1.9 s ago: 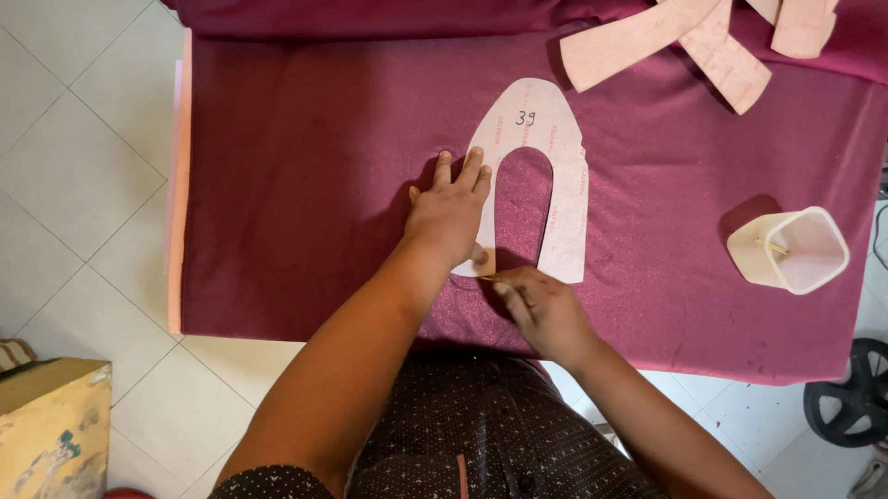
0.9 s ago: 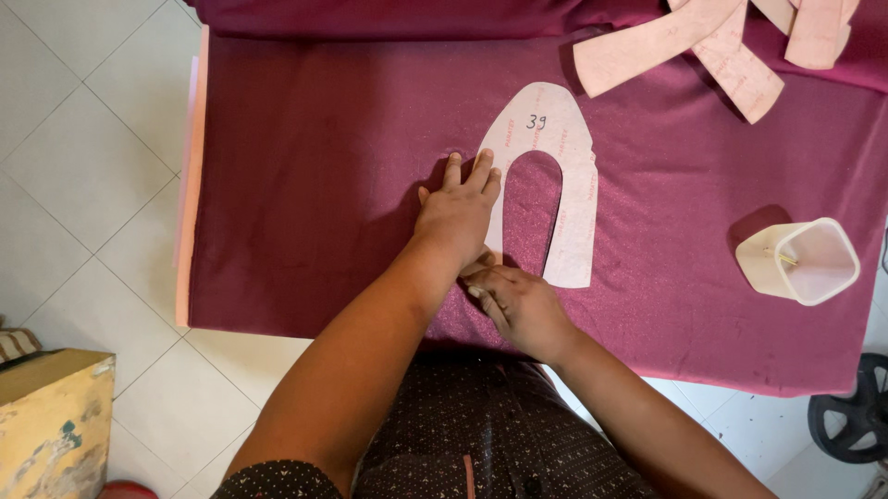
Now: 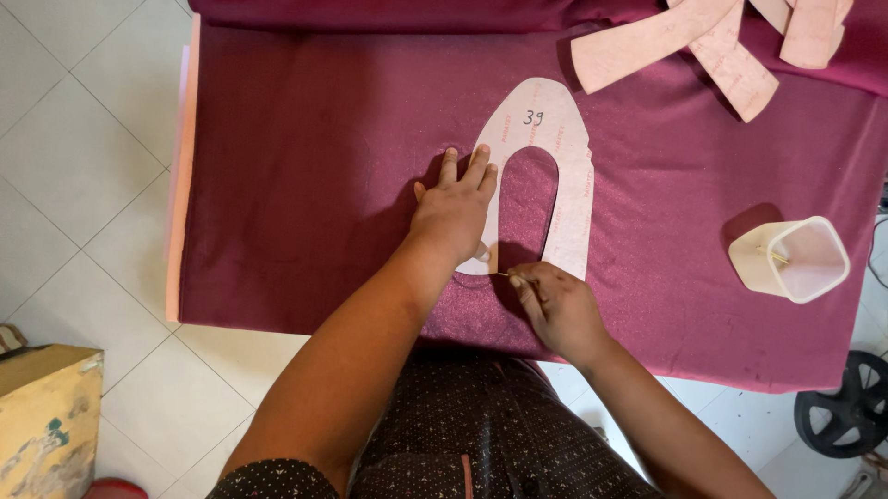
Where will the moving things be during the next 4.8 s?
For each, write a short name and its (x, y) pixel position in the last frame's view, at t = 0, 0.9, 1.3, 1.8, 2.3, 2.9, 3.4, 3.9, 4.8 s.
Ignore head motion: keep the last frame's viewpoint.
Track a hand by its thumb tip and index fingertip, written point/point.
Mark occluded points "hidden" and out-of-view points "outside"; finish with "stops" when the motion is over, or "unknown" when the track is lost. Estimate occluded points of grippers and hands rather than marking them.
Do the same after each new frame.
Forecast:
pink U-shaped shoe pattern marked 39: (533, 134) (533, 134) (533, 134) (533, 134) (532, 129) (434, 136) (406, 160) (460, 174) (590, 280)
thin yellow marking pen refill: (504, 273) (527, 229) (494, 249) (488, 210) hidden hidden (666, 199) (688, 122) (639, 239)
translucent plastic container: (790, 259) (790, 259) (790, 259) (790, 259) (790, 259) (790, 259) (732, 195) (750, 115) (784, 108)
left hand: (479, 262)/(494, 165) (512, 267)/(497, 237) (541, 276)/(534, 257) (532, 270)/(517, 248) (496, 258)/(483, 230) (392, 248)/(388, 233) (378, 277)/(374, 268) (389, 272)/(392, 262) (480, 242)/(489, 204)
right hand: (512, 283)/(516, 276) (518, 233)/(514, 227) (496, 261)/(488, 250) (493, 218)/(493, 214) (553, 161)/(549, 166) (602, 236)/(596, 219) (663, 205)/(666, 198) (675, 132)/(683, 120) (604, 241)/(608, 246)

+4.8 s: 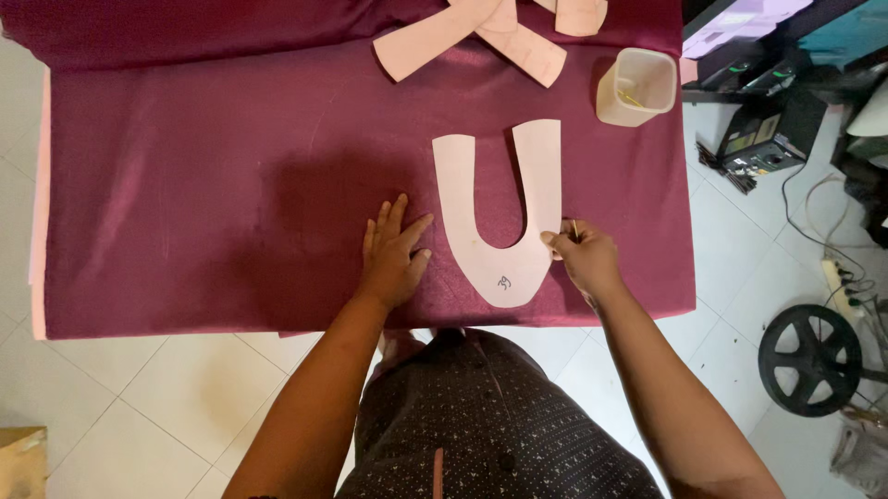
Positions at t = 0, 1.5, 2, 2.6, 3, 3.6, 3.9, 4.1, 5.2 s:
pink U-shaped shoe pattern marked 39: (502, 263) (492, 263) (488, 266) (480, 267) (483, 267) (491, 267) (500, 266) (503, 267) (493, 270)
thin yellow marking pen refill: (574, 229) (560, 223) (555, 224) (550, 228) (553, 228) (559, 229) (568, 229) (573, 229) (568, 236)
left hand: (426, 256)/(429, 219) (426, 259)/(438, 222) (420, 258)/(435, 224) (417, 260)/(426, 224) (418, 259)/(428, 226) (429, 262)/(437, 224) (441, 260)/(447, 222) (458, 266)/(448, 222) (453, 281)/(436, 219)
right hand: (543, 236)/(549, 240) (534, 238)/(550, 219) (530, 241)/(548, 222) (526, 244)/(542, 219) (528, 245)/(544, 220) (534, 247)/(553, 220) (543, 248)/(560, 222) (546, 247)/(564, 220) (547, 245)/(554, 221)

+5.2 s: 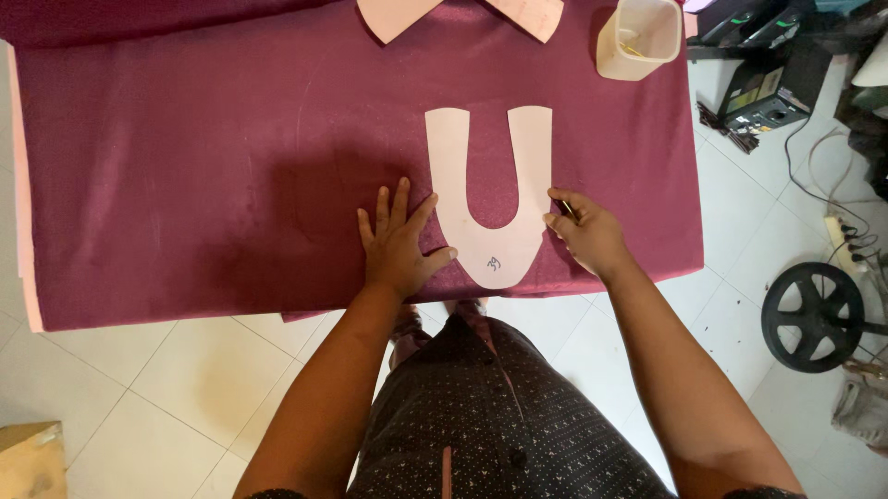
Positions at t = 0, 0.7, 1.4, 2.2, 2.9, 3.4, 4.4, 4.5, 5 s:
thin yellow marking pen refill: (568, 207) (571, 205) (566, 207) (538, 211) (468, 230) (470, 181) (465, 128) (464, 143) (461, 122)
left hand: (455, 258)/(433, 197) (458, 252)/(437, 194) (457, 252)/(435, 193) (439, 245)/(447, 215) (513, 256)/(499, 247) (518, 243)/(492, 218) (490, 256)/(486, 197) (494, 251)/(480, 194) (481, 236)/(477, 178)
right hand: (547, 218)/(553, 193) (545, 227)/(558, 191) (542, 225)/(556, 188) (524, 224)/(538, 189) (469, 217)/(466, 217) (474, 187)/(474, 185) (465, 133)/(467, 129) (465, 141)/(464, 135) (459, 125)/(462, 121)

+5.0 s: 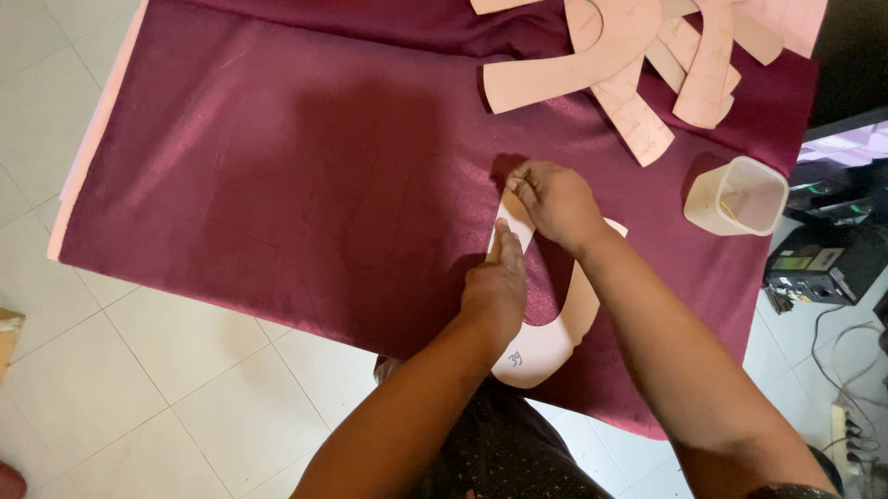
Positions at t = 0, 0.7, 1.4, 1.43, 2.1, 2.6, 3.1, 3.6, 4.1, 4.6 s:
thin yellow marking pen refill: (515, 179) (526, 187) (549, 201) (549, 202) (543, 199) (507, 279) (531, 306) (549, 266) (547, 267) (496, 289)
left hand: (491, 289)/(509, 233) (490, 282)/(506, 224) (476, 331)/(505, 230) (476, 334)/(504, 231) (474, 339)/(503, 229) (475, 324)/(498, 225) (472, 316)/(491, 216) (469, 308)/(489, 207) (466, 310)/(485, 210) (468, 315)/(487, 214)
right hand: (513, 181)/(516, 178) (534, 188)/(535, 179) (554, 202)/(558, 197) (552, 206)/(556, 201) (549, 194)/(550, 191) (514, 296)/(510, 290) (524, 308)/(524, 299) (547, 269)/(554, 271) (550, 284)/(550, 279) (499, 299)/(498, 290)

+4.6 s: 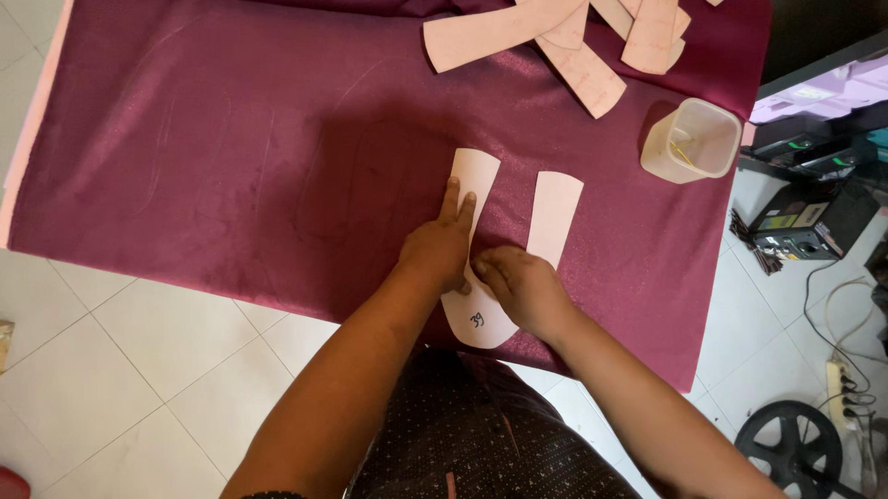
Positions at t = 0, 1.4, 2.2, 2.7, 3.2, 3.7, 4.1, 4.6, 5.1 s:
thin yellow marking pen refill: (483, 269) (535, 185) (552, 183) (563, 190) (550, 192) (564, 198) (567, 207) (566, 198) (564, 193)
left hand: (458, 296)/(471, 194) (475, 279)/(524, 230) (463, 287)/(522, 230) (513, 271)/(526, 212) (487, 264)/(523, 197) (490, 256)/(524, 193) (489, 255)/(525, 194) (494, 259)/(524, 194) (496, 265)/(522, 193)
right hand: (486, 278)/(486, 269) (541, 176)/(541, 175) (563, 186)/(563, 179) (572, 190)/(571, 186) (554, 190)/(551, 184) (571, 198)/(571, 191) (570, 220)/(569, 213) (575, 204)/(573, 205) (576, 189)/(575, 188)

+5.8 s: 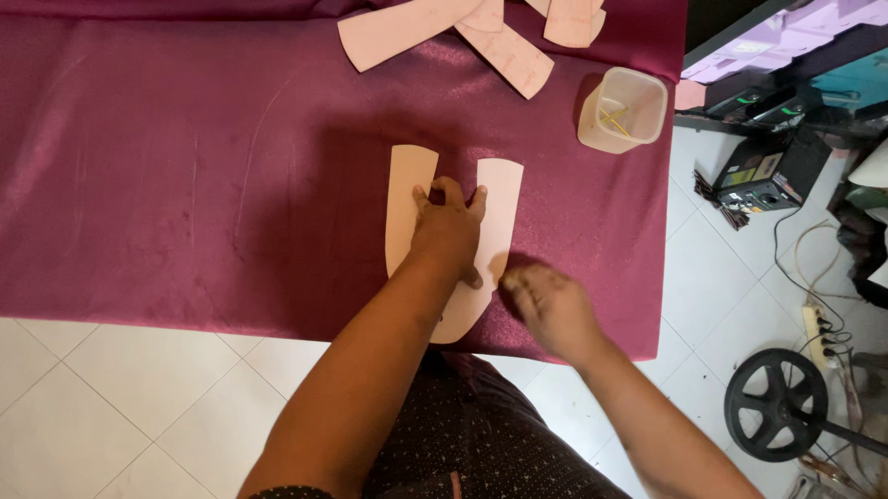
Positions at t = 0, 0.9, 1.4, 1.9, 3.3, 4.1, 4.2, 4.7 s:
thin yellow marking pen refill: (508, 283) (509, 279) (508, 289) (509, 275) (483, 327) (467, 339) (454, 334) (449, 332)
left hand: (470, 288)/(480, 184) (465, 300)/(494, 231) (466, 299)/(495, 228) (461, 302)/(492, 229) (452, 319)/(487, 227) (462, 307)/(499, 221) (466, 308)/(502, 219) (459, 317)/(506, 221)
right hand: (516, 276)/(513, 277) (516, 272)/(514, 268) (509, 290)/(514, 285) (517, 267)/(514, 268) (489, 319)/(489, 309) (470, 350)/(470, 340) (467, 354)/(465, 342) (464, 354)/(462, 344)

